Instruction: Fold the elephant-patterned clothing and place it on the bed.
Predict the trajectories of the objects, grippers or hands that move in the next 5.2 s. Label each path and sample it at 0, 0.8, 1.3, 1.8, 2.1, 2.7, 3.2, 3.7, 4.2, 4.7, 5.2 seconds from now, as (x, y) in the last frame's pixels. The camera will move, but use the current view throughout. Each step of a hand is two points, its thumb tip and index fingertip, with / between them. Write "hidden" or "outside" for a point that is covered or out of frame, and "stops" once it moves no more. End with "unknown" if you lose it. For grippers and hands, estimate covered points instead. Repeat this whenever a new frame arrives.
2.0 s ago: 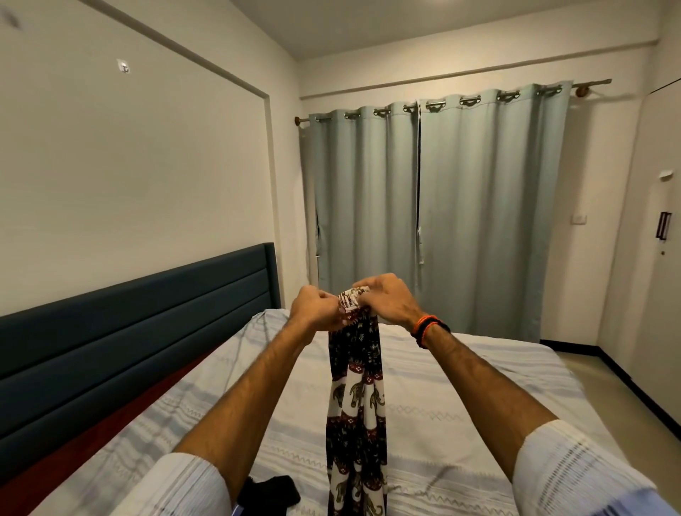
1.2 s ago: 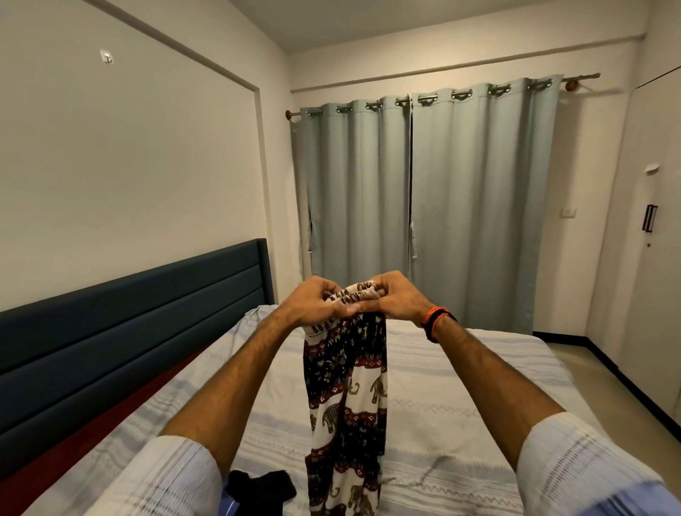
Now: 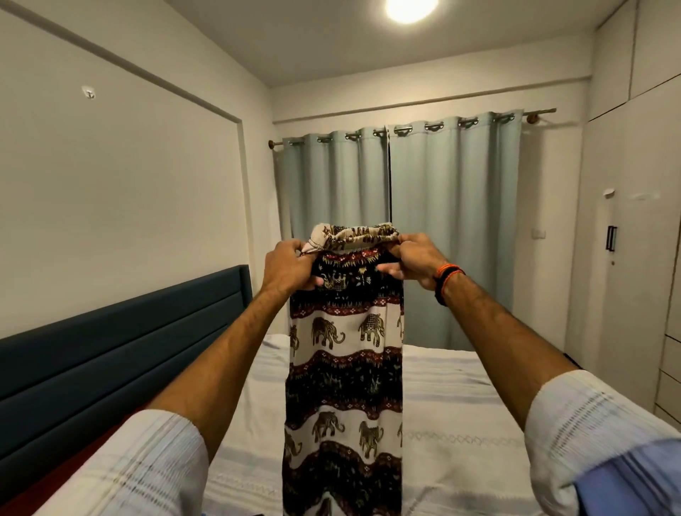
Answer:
elephant-patterned pants: (345, 383) (381, 369) (404, 385) (420, 363) (413, 378) (417, 316) outside outside outside outside outside
left hand: (317, 250)/(314, 251) (341, 239)/(336, 239) (366, 256)/(362, 258) (376, 242)/(378, 249) (380, 290)/(380, 296) (384, 267)/(385, 267) outside outside outside outside outside
right hand: (391, 250)/(381, 249) (421, 231)/(416, 231) (443, 249)/(436, 250) (452, 236)/(447, 239) (437, 286)/(432, 289) (458, 262)/(449, 266) outside outside unknown

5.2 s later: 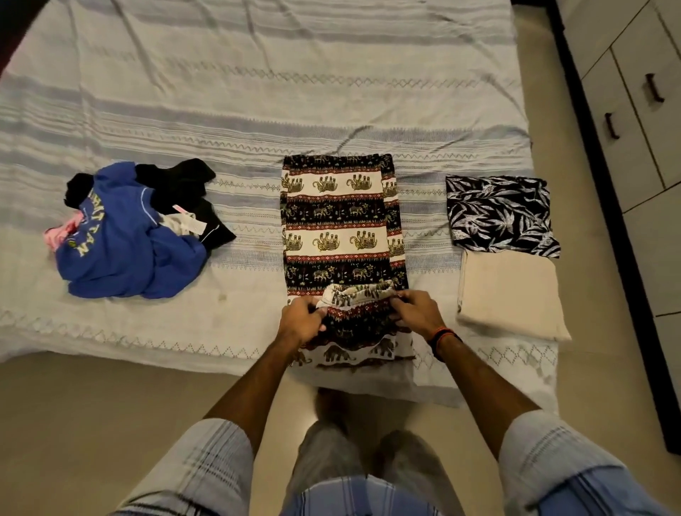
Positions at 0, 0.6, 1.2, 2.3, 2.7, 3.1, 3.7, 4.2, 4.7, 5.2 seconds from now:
elephant-patterned pants: (345, 261) (343, 243) (342, 246) (350, 256) (352, 241) (345, 231) (343, 239) (344, 239) (346, 253) (341, 236)
left hand: (323, 308)/(321, 307) (335, 298)/(321, 278) (318, 355)/(329, 314) (309, 331)/(318, 318) (308, 290)/(309, 274) (300, 236)/(302, 218) (304, 300)/(320, 269) (305, 290)/(319, 281) (318, 294)/(318, 281) (301, 238)/(297, 218)
right hand: (394, 300)/(389, 298) (367, 290)/(371, 283) (372, 347)/(365, 316) (410, 318)/(396, 316) (412, 275)/(398, 272) (397, 227)/(389, 215) (383, 295)/(365, 266) (387, 280)/(372, 272) (395, 280)/(389, 279) (378, 221)/(375, 203)

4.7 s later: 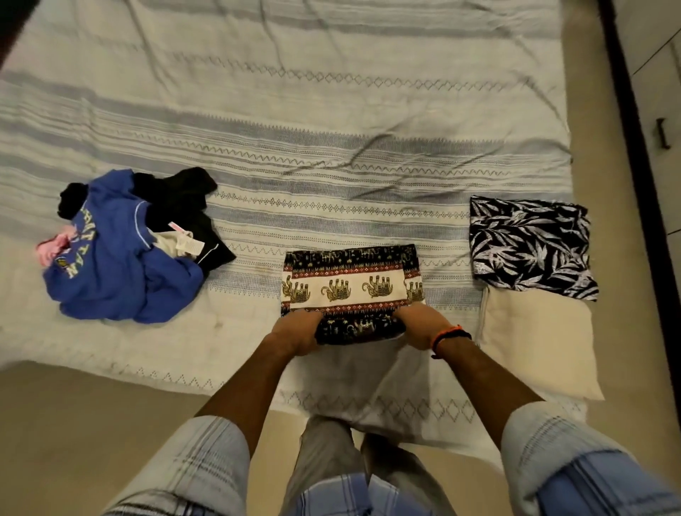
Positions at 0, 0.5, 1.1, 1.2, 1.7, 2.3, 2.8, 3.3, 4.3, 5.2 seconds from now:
elephant-patterned pants: (352, 294) (350, 282) (353, 290) (353, 291) (351, 293) (351, 291) (385, 284) (478, 271) (511, 257) (494, 253)
left hand: (318, 341)/(319, 323) (304, 269)/(300, 246) (329, 302)/(313, 260) (329, 293)/(312, 258) (314, 277)/(286, 279) (323, 272)/(314, 275) (354, 270)/(346, 265) (466, 253)/(458, 245) (522, 254)/(512, 217) (521, 254)/(504, 227)
right hand: (406, 329)/(399, 325) (390, 255)/(388, 233) (359, 291)/(365, 254) (361, 282)/(370, 252) (380, 268)/(410, 263) (381, 267)/(394, 260) (429, 263)/(437, 256) (550, 254)/(554, 248) (551, 255)/(564, 226) (558, 252)/(565, 235)

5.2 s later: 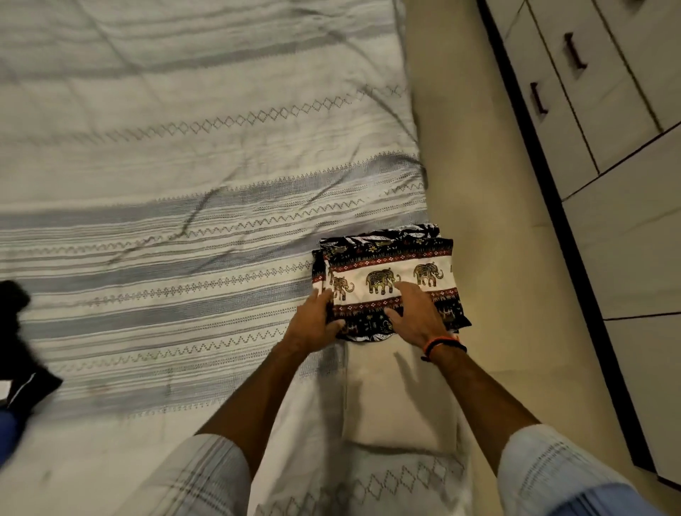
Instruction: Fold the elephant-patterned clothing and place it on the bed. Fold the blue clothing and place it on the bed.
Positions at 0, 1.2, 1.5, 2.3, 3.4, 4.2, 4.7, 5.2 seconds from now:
blue polo shirt: (6, 434) (6, 434) (6, 434) outside outside outside outside outside
left hand: (344, 323)/(331, 289) outside outside outside outside unknown
right hand: (387, 309)/(396, 282) outside outside outside outside outside unknown

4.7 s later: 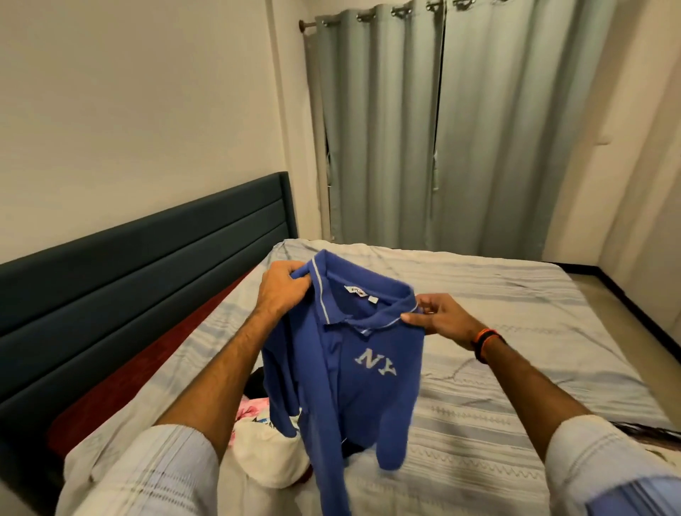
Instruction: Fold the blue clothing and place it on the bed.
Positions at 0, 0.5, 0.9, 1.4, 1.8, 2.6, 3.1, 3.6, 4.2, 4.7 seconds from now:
blue polo shirt: (343, 372) (470, 373) (544, 376) (521, 368) (482, 354) (454, 352) (459, 342) (467, 302) (459, 307) (452, 328)
left hand: (310, 271)/(300, 284) (402, 275)/(401, 278) (450, 280)/(445, 278) (432, 253)/(417, 263) (413, 262)/(407, 265) (399, 272)/(392, 279) (408, 270)/(402, 277) (423, 248)/(413, 255) (410, 239)/(401, 235) (406, 252)/(396, 252)
right hand: (403, 321)/(406, 320) (519, 265)/(530, 266) (594, 298)/(616, 292) (591, 273)/(606, 281) (561, 280)/(584, 291) (539, 288)/(557, 303) (525, 283)/(538, 293) (522, 256)/(538, 263) (531, 249)/(542, 241) (531, 244)/(536, 247)

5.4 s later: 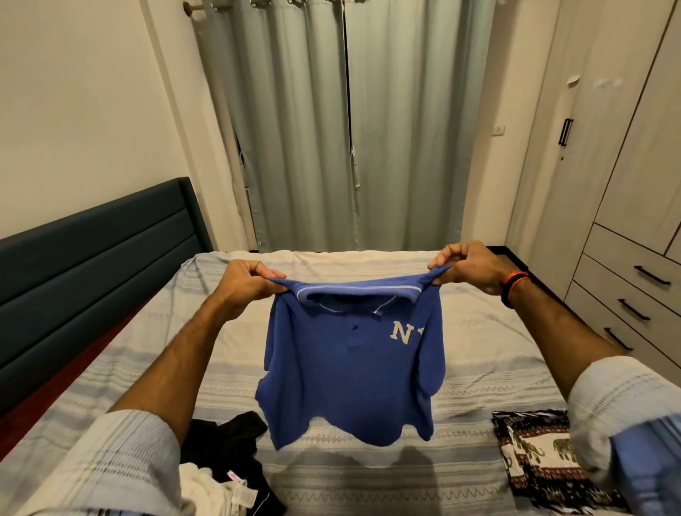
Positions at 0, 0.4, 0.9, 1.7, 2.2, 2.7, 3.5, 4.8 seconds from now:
blue polo shirt: (351, 364) (344, 371) (351, 374) (367, 389) (357, 383) (358, 391) (351, 379) (347, 387)
left hand: (278, 293)/(275, 289) (282, 278)/(265, 287) (282, 303)/(271, 303) (285, 352)/(271, 356) (286, 293)/(273, 297) (279, 296)/(276, 296) (277, 287)/(280, 300) (267, 295)/(265, 295)
right hand: (440, 283)/(440, 271) (420, 269)/(429, 266) (423, 263)/(422, 263) (422, 266)/(425, 267) (433, 277)/(437, 278) (435, 278)/(431, 278) (438, 271)/(434, 272) (431, 276)/(424, 285)

